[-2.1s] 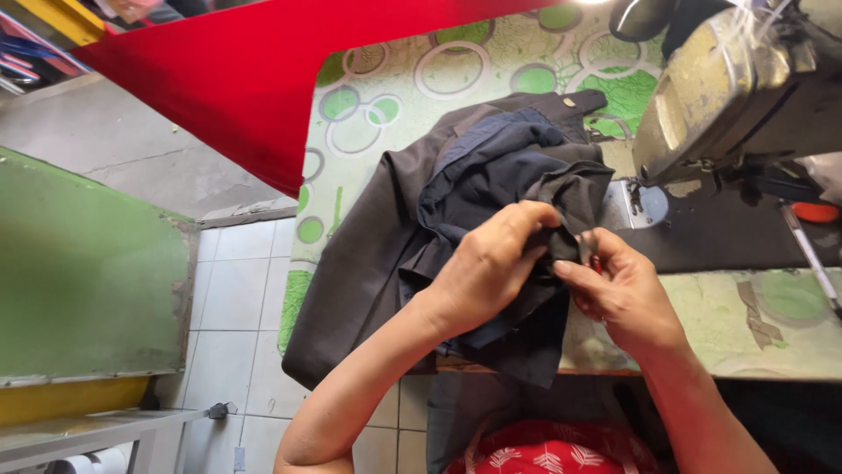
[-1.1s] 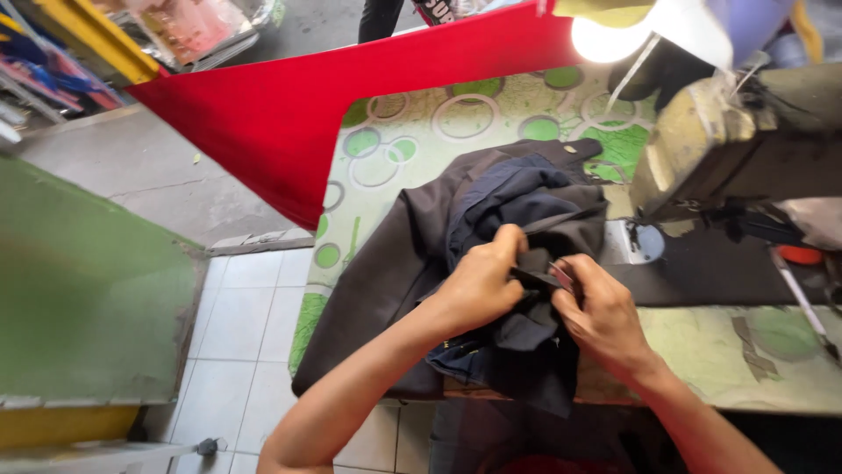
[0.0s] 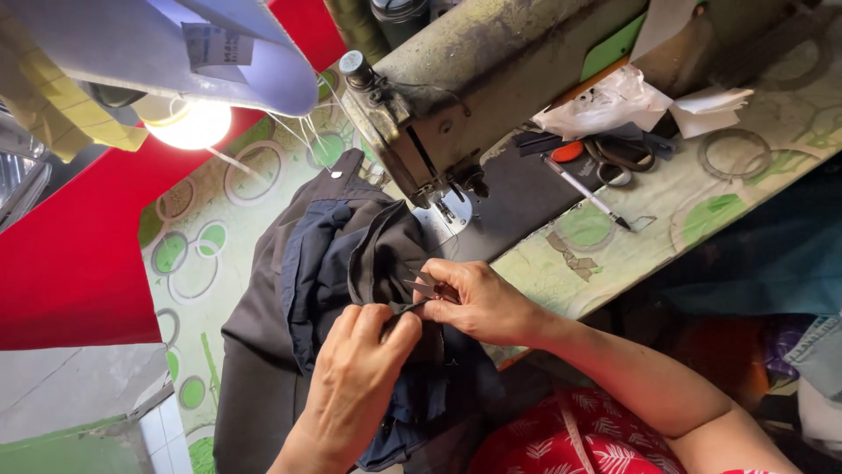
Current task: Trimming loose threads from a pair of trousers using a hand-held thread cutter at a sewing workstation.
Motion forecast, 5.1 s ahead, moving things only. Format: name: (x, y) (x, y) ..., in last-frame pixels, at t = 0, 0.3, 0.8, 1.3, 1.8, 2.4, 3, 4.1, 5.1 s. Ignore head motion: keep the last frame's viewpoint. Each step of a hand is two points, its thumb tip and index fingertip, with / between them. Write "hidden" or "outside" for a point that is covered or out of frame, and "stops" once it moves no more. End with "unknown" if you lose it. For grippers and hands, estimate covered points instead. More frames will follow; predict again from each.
dark grey trousers with navy lining: (335, 309) (338, 303) (333, 311) (335, 311) (324, 320) (314, 345) (312, 351) (327, 336) (319, 328)
red thread snips: (437, 290) (469, 279) (517, 263) stops
white pen with black tip: (587, 194) (587, 194) (572, 181) (531, 228) stops
left hand: (401, 330)/(410, 327) (380, 324)/(394, 346) (374, 331)/(391, 346) (367, 346)/(387, 341) (369, 344)/(387, 319) (354, 351)/(374, 324) (362, 356)/(385, 330) (368, 346)/(382, 327) (382, 306)/(380, 279)
right hand: (422, 308)/(429, 303) (492, 271)/(453, 247) (591, 200)/(582, 174) (614, 180)/(581, 163) (550, 198)/(578, 181) (565, 190)/(569, 182) (578, 182)/(584, 181) (518, 303)/(505, 311) (434, 281)/(412, 280)

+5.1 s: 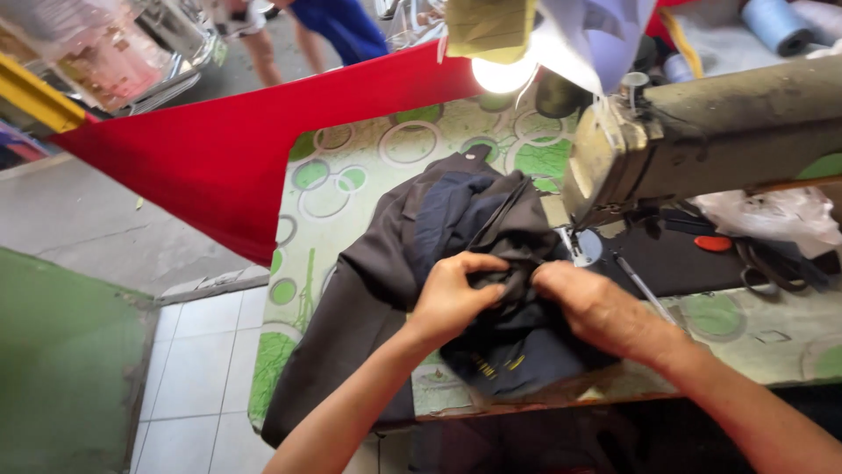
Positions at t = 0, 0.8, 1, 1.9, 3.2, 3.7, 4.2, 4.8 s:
dark grey trousers with navy lining: (434, 283) (430, 268) (430, 268) (431, 267) (427, 262) (416, 271) (414, 255) (410, 253)
small razor blade: hidden hidden hidden (507, 222) (499, 225) (501, 246) hidden hidden
left hand: (500, 289)/(506, 267) (509, 278)/(514, 250) (512, 280)/(514, 250) (503, 269)/(494, 242) (501, 280)/(510, 267) (495, 273)/(497, 253) stops
right hand: (553, 290)/(534, 280) (517, 268)/(515, 271) (522, 266)/(519, 267) (521, 228)/(512, 226) (511, 243)/(498, 239) (512, 261)/(512, 233) (511, 261)/(505, 251) (503, 261)/(497, 260)

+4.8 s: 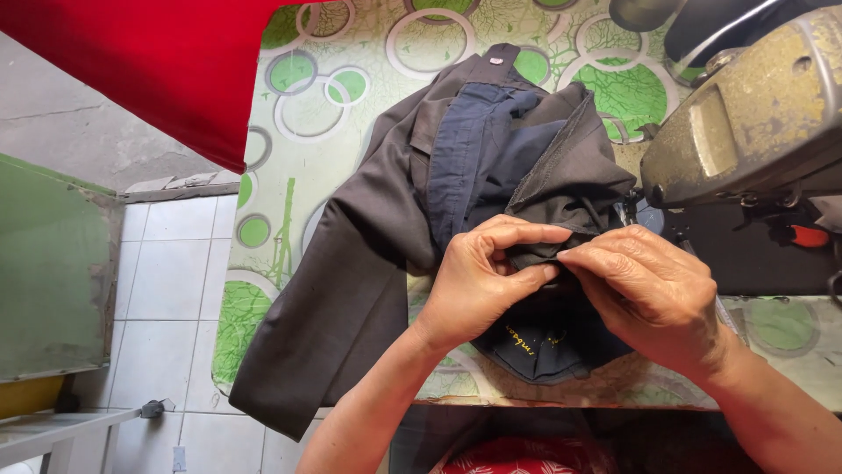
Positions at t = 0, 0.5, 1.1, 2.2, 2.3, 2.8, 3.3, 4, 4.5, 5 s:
dark grey trousers with navy lining: (434, 224) (435, 224) (432, 227) (437, 245) (436, 248) (429, 241) (423, 240) stops
small razor blade: hidden hidden hidden (579, 229) (583, 231) (613, 196) hidden hidden hidden hidden
left hand: (551, 273)/(566, 236) (555, 278)/(567, 233) (560, 285)/(571, 229) (554, 272)/(544, 215) (555, 270)/(545, 213) (531, 257)/(566, 257) (546, 267)/(557, 236) (547, 271)/(562, 235) (544, 271)/(561, 233) (547, 276)/(561, 224)
right hand: (573, 260)/(565, 258) (574, 265)/(566, 260) (573, 263)/(565, 261) (579, 258)/(588, 253) (584, 251)/(593, 249) (608, 234)/(607, 214) (572, 252)/(564, 251) (565, 255)/(556, 255) (557, 254)/(552, 253) (565, 250)/(556, 253)

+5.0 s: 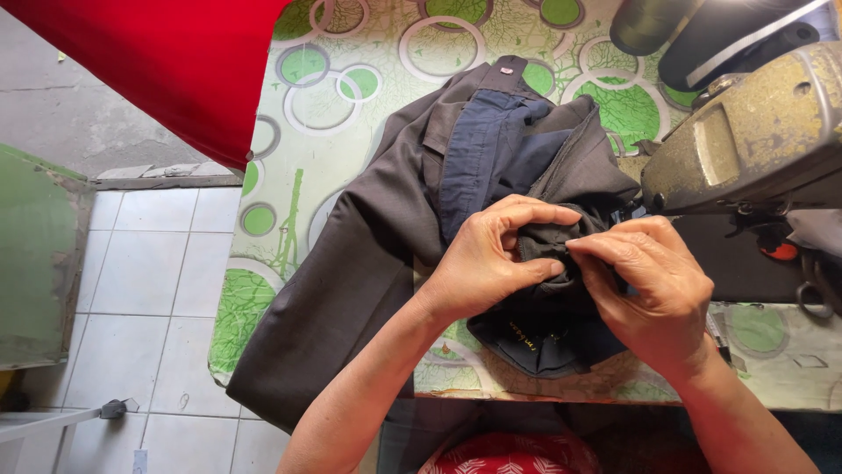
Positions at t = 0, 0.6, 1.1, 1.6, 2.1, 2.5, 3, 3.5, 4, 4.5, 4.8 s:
dark grey trousers with navy lining: (441, 230) (437, 233) (443, 232) (467, 230) (478, 220) (495, 227) (464, 230) (445, 219) (439, 224) stops
small razor blade: hidden hidden (578, 207) (590, 203) (603, 198) (613, 194) (616, 228) hidden hidden hidden hidden
left hand: (562, 269)/(578, 221) (558, 273)/(576, 219) (557, 273)/(565, 201) (548, 249)/(551, 207) (538, 250)/(573, 216) (553, 260)/(575, 214) (554, 257)/(569, 228) (546, 256)/(569, 225) (546, 259)/(574, 230) (547, 266)/(574, 223) (546, 266)/(575, 224)
right hand: (582, 244)/(574, 247) (581, 248)/(576, 245) (571, 238)/(580, 221) (572, 244)/(581, 239) (581, 257)/(587, 253) (598, 218)/(604, 220) (624, 246)/(609, 239) (580, 242)/(571, 243) (576, 249)/(566, 248) (587, 251)/(575, 248) (577, 252)/(566, 249)

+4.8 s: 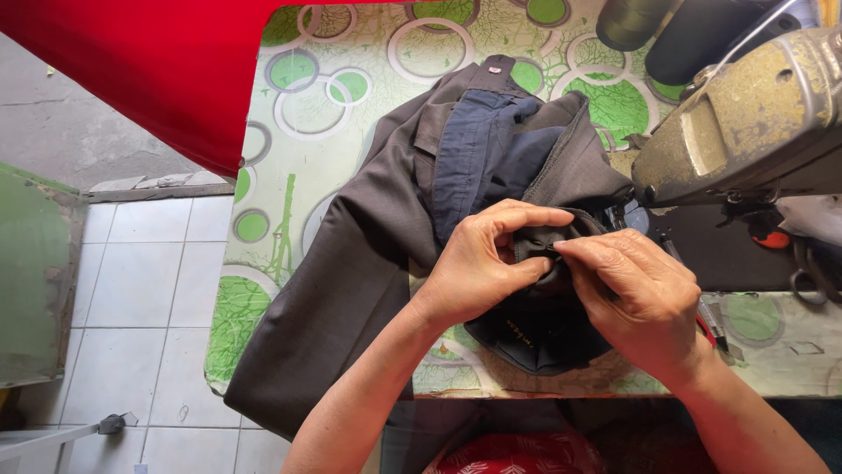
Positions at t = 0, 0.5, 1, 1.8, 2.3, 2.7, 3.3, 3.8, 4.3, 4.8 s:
small razor blade: hidden hidden hidden (578, 215) (583, 196) (587, 182) hidden hidden hidden hidden
left hand: (543, 265)/(571, 222) (547, 271)/(573, 214) (542, 270)/(575, 215) (538, 259)/(548, 202) (509, 247)/(538, 196) (529, 260)/(568, 241) (547, 253)/(564, 219) (546, 257)/(569, 223) (549, 263)/(572, 212) (545, 264)/(574, 213)
right hand: (573, 250)/(562, 247) (581, 246)/(571, 249) (569, 246)/(559, 245) (574, 239)/(588, 233) (566, 254)/(585, 248) (587, 204)/(589, 202) (583, 246)/(587, 218) (578, 244)/(566, 245) stops

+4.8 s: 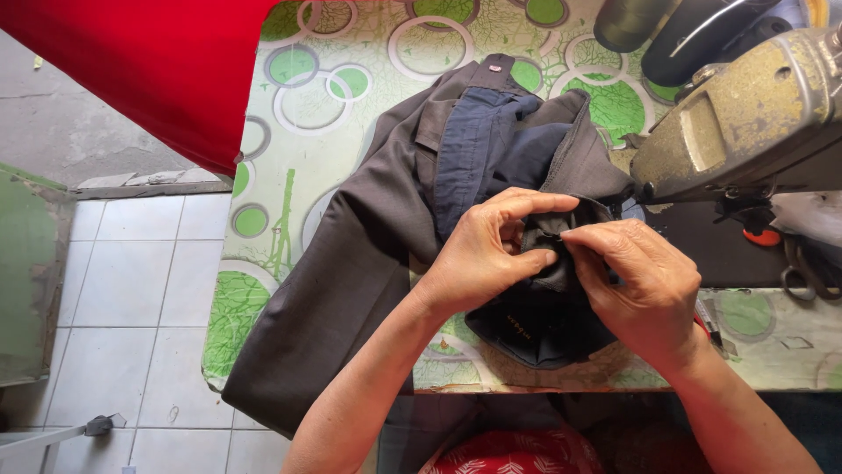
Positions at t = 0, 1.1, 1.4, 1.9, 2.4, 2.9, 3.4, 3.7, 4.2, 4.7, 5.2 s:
dark grey trousers with navy lining: (434, 226) (435, 226) (439, 225) (435, 227) (439, 228) (435, 231) (450, 232) (468, 232) (478, 221) (461, 236) (463, 239)
small razor blade: hidden hidden hidden hidden (584, 219) (630, 206) (642, 206) (676, 215) (672, 208) (638, 191) hidden
left hand: (548, 258)/(577, 208) (547, 265)/(579, 194) (545, 270)/(576, 190) (552, 248)/(558, 184) (548, 237)/(558, 171) (556, 244)/(592, 168) (583, 227)/(621, 140) (574, 257)/(665, 170) (568, 204)/(619, 181) (532, 247)/(570, 238) (570, 260)/(590, 251)
right hand: (578, 237)/(568, 240) (582, 235)/(575, 235) (602, 218)/(605, 185) (567, 236)/(585, 226) (561, 250)/(574, 244) (603, 235)/(620, 230) (608, 237)/(623, 233) (631, 245)/(653, 239) (643, 236)/(654, 229) (630, 220)/(617, 213) (622, 221)/(608, 201)

